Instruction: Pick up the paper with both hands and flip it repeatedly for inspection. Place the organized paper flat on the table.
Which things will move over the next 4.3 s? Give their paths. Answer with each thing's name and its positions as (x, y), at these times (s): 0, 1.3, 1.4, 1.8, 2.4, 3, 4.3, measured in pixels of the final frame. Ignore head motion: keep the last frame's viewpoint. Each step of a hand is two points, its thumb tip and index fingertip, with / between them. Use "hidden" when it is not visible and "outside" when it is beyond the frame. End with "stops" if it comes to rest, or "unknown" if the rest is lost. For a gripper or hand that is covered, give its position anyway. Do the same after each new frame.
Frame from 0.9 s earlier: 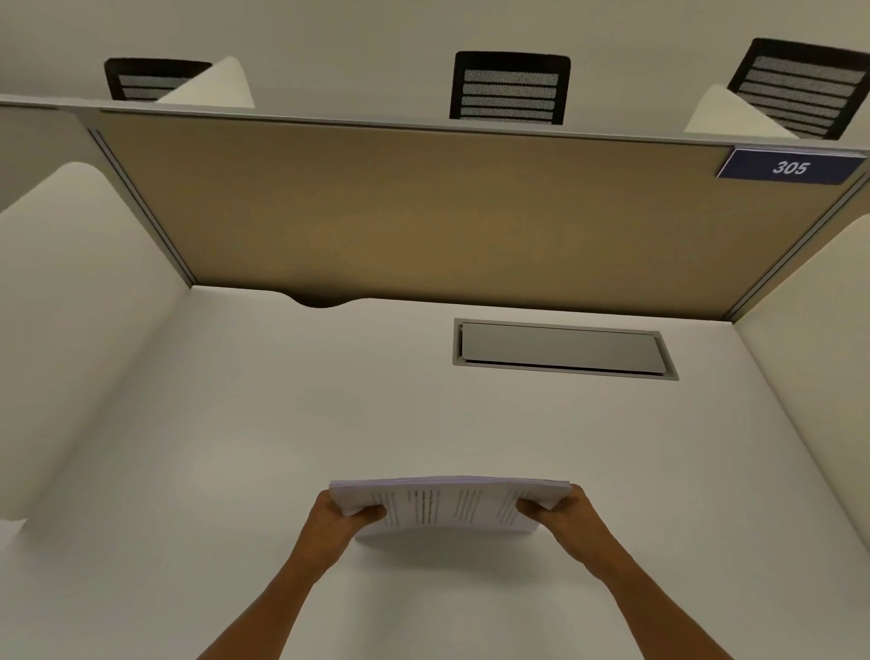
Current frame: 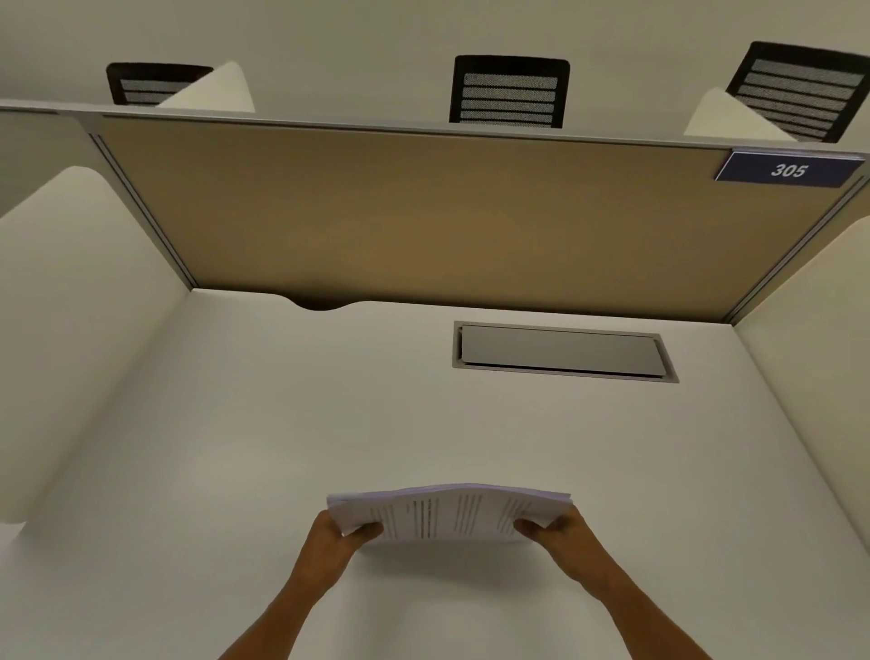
stack of printed white paper: (449, 514) (447, 544) (439, 547) (413, 525) (330, 444) (231, 432) (198, 349)
left hand: (380, 527)/(381, 502) (363, 468)/(357, 437) (387, 490)/(391, 463) (382, 492)/(387, 480) (290, 433)/(298, 423) (177, 401)/(190, 402) (166, 342)/(164, 341)
right hand: (517, 520)/(512, 497) (504, 497)/(497, 495) (494, 496)/(486, 492) (461, 448)/(462, 448) (407, 435)/(402, 430) (289, 403)/(282, 402) (236, 348)/(235, 344)

